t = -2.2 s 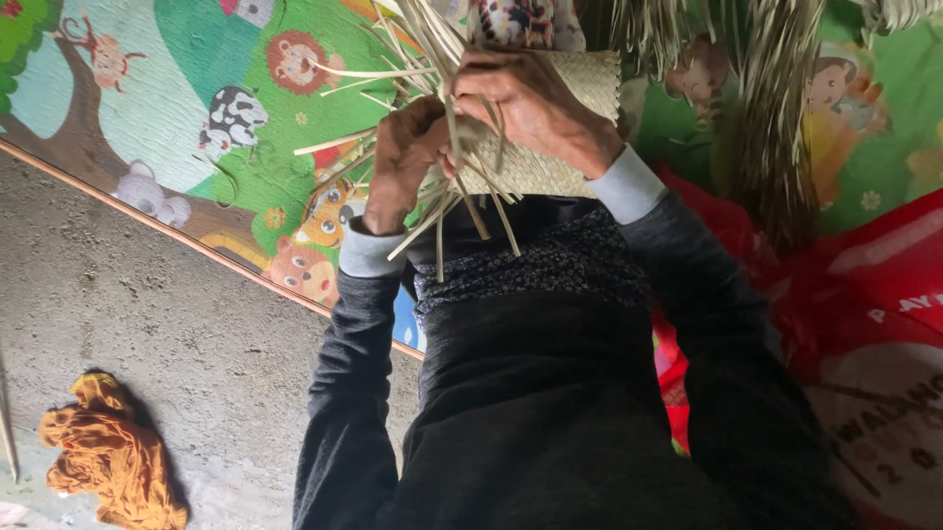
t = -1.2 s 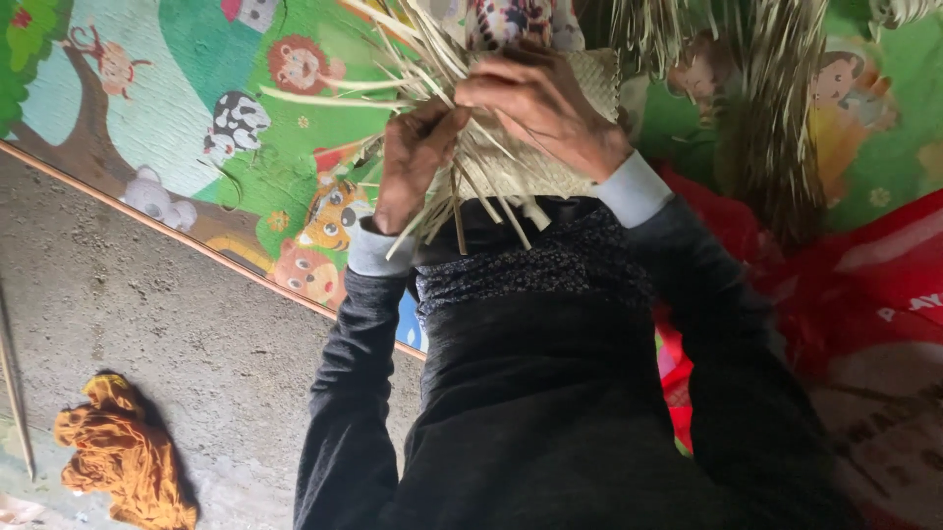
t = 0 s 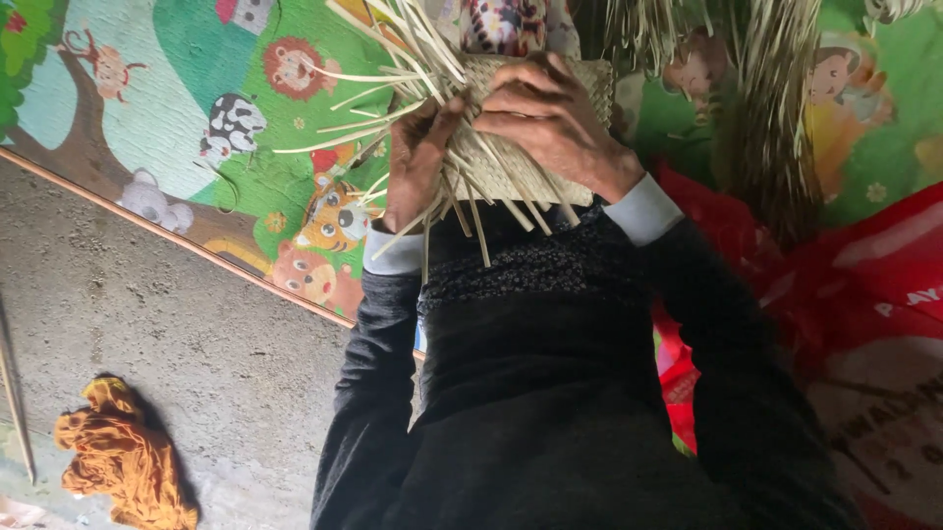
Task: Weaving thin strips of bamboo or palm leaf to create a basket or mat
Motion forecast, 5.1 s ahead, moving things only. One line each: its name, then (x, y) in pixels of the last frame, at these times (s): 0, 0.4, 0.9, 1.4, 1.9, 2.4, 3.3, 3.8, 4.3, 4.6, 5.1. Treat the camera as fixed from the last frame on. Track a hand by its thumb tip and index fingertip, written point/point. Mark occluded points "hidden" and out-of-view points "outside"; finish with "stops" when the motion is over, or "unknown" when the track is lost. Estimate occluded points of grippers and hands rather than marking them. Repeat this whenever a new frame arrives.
partly woven palm-leaf basket: (519, 127) (532, 132) (543, 103) (558, 96) (555, 94) (539, 99) stops
left hand: (449, 122)/(453, 103) (485, 127)/(475, 141) (492, 105)/(500, 116) (497, 125)/(498, 110) (491, 129)/(481, 115) (495, 115)/(494, 111) (491, 137)/(478, 141) (480, 125)/(470, 130) (474, 141)/(469, 133) (466, 138)/(463, 129) (476, 148)/(470, 128)
right hand: (493, 104)/(480, 108) (454, 78)/(453, 78) (500, 79)/(487, 65) (497, 109)/(488, 72) (475, 86)/(483, 89) (515, 161)/(496, 155) (500, 112)/(483, 104) (491, 125)/(476, 122) (497, 107)/(491, 112) (501, 124)/(485, 118) (478, 122)/(476, 105)

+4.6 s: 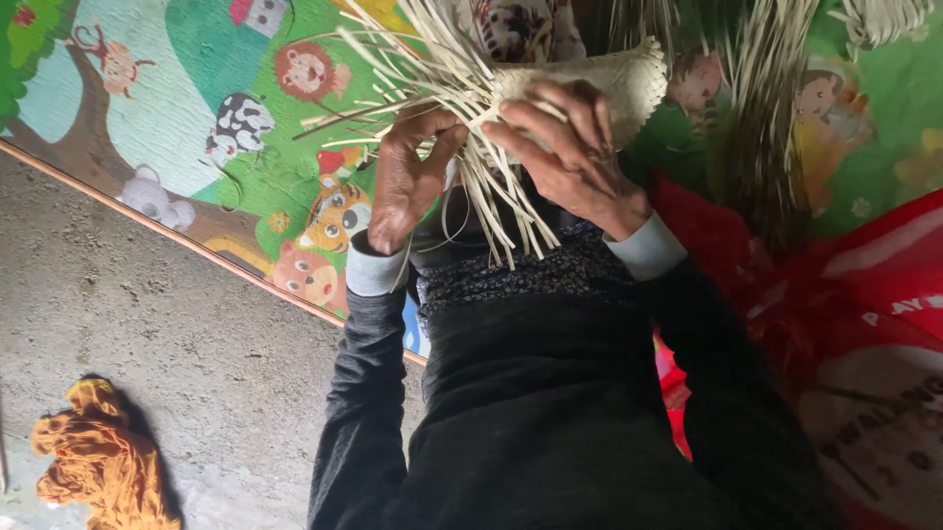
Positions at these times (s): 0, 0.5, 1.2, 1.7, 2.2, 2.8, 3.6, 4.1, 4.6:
partly woven palm-leaf basket: (542, 109) (544, 106) (540, 118) (541, 121) (531, 116) (548, 115) (555, 128) (552, 118) (548, 119)
left hand: (468, 138)/(465, 130) (477, 149)/(471, 128) (472, 151)/(477, 140) (472, 152)/(487, 145) (479, 150)/(487, 161) (495, 142)/(503, 168) (495, 143)/(496, 151) (496, 149)/(489, 144) (495, 135)/(491, 136)
right hand: (502, 125)/(487, 118) (480, 123)/(478, 106) (495, 137)/(483, 138) (490, 147)/(484, 148) (484, 134)/(482, 128) (502, 133)/(500, 132) (496, 122)/(491, 121) (504, 119)/(491, 97) (494, 105)/(510, 112)

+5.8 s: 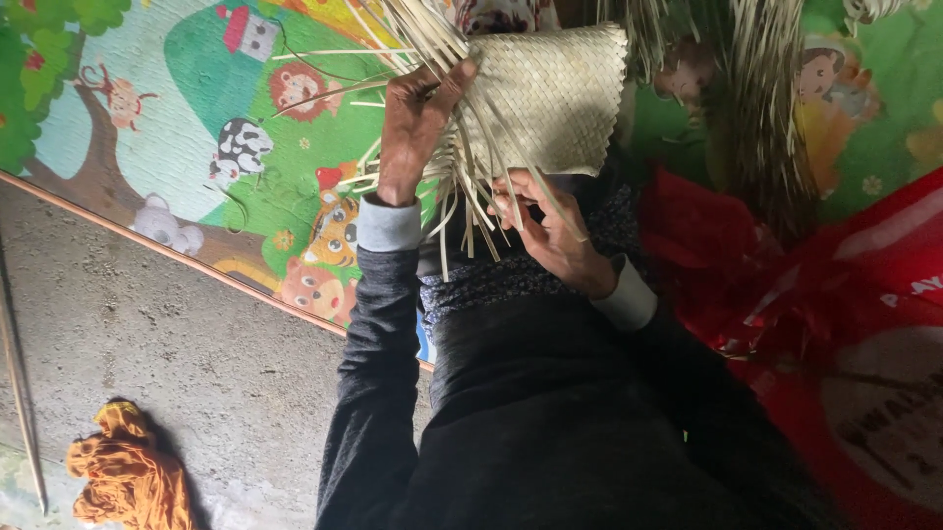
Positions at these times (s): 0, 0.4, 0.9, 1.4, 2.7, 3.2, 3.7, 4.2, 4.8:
partly woven palm-leaf basket: (519, 103) (529, 115) (552, 93) (522, 122) (518, 114) stops
left hand: (468, 82)/(452, 109) (484, 98)/(490, 121) (489, 96)/(492, 89) (474, 123)/(468, 161) (469, 161)/(464, 156) (473, 164)/(455, 162) (472, 158)/(459, 165) (453, 155)/(461, 154) (452, 161)/(453, 162)
right hand: (505, 210)/(505, 178) (501, 212)/(493, 197) (517, 221)/(513, 215) (576, 142)/(570, 119) (470, 195)/(482, 115) (484, 157)/(463, 141) (477, 157)/(470, 150) (485, 144)/(457, 139) (501, 161)/(458, 130)

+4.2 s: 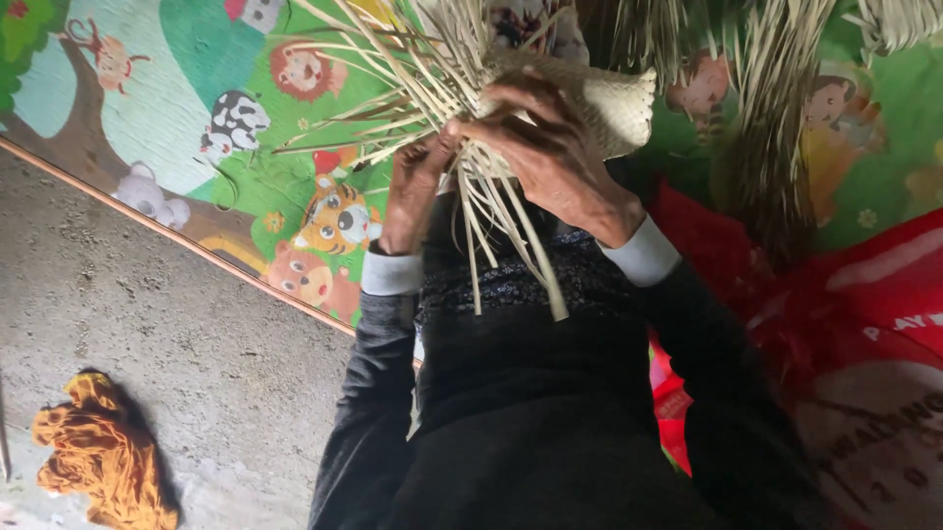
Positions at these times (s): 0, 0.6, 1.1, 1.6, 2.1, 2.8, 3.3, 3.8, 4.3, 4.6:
left hand: (459, 144)/(467, 143) (458, 150)/(459, 152) (467, 151)/(466, 146) (454, 156)/(440, 142) (470, 161)/(478, 153) (484, 154)/(489, 156) (481, 146)/(483, 145) (484, 147)/(490, 151) (487, 147)/(473, 150) (499, 150)/(493, 142)
right hand: (493, 135)/(465, 127) (508, 153)/(468, 118) (476, 131)/(485, 129) (468, 136)/(474, 128) (469, 135)/(472, 133) (477, 112)/(490, 112) (503, 136)/(486, 139) (490, 134)/(501, 134) (503, 117)/(484, 120) (499, 96)/(486, 100)

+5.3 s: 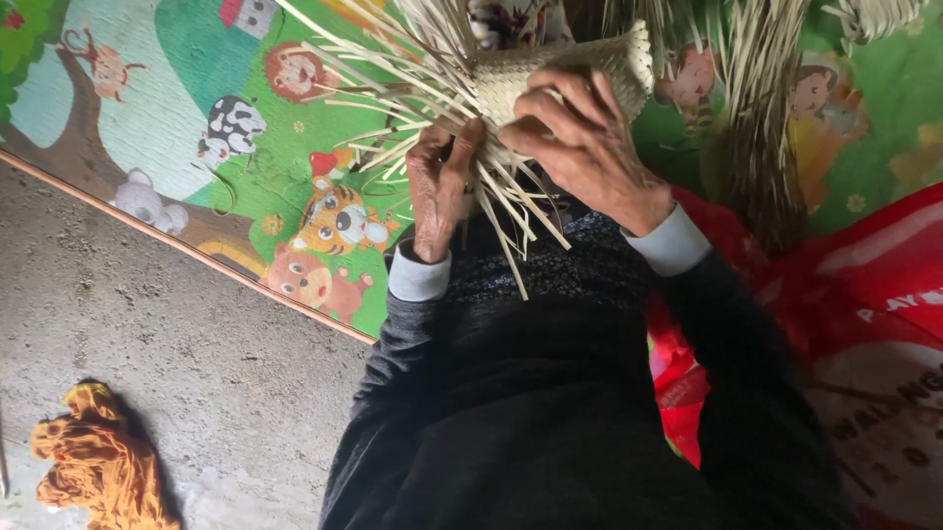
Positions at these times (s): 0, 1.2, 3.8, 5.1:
partly woven palm-leaf basket: (530, 94) (532, 100) (519, 97) (517, 109)
left hand: (478, 134)/(476, 143) (481, 146)/(466, 141) (836, 438)/(871, 406) (457, 159)/(466, 163)
right hand: (523, 121)/(509, 128) (495, 118)/(495, 125) (503, 116)/(468, 108) (463, 124)/(465, 130)

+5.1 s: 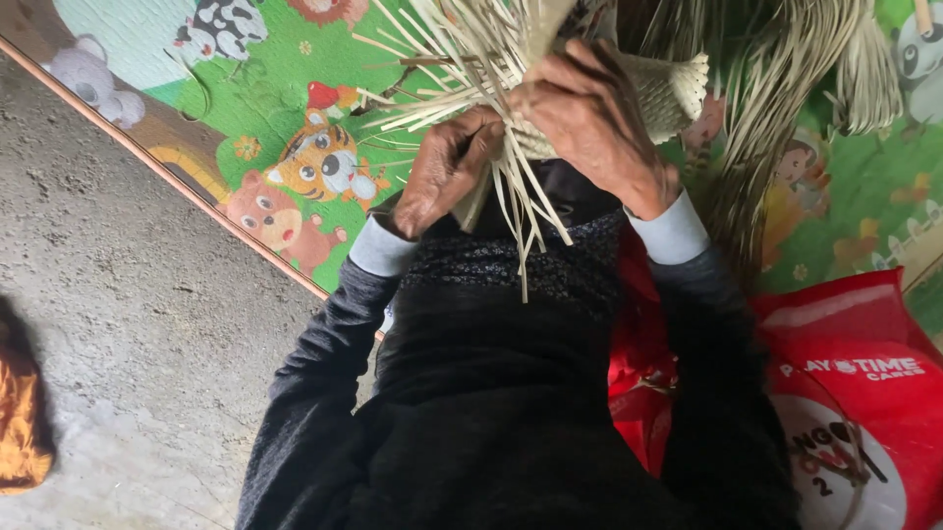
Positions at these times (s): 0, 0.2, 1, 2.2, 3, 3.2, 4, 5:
partly woven palm-leaf basket: (578, 103) (581, 102) (577, 102) (576, 115) (571, 126) (577, 128) (577, 132) (571, 127)
left hand: (499, 135)/(506, 142) (505, 135)/(513, 144) (519, 152)/(520, 145) (509, 137)/(512, 139) (507, 137)/(515, 125) (520, 145)/(516, 145) (516, 146)/(516, 133) (514, 145)/(515, 157)
right hand: (516, 101)/(517, 108) (506, 112)/(514, 102) (510, 120)/(515, 120) (525, 136)/(520, 130) (531, 151)/(520, 148) (520, 101)/(513, 102) (518, 118)/(532, 120) (528, 170)/(527, 171)

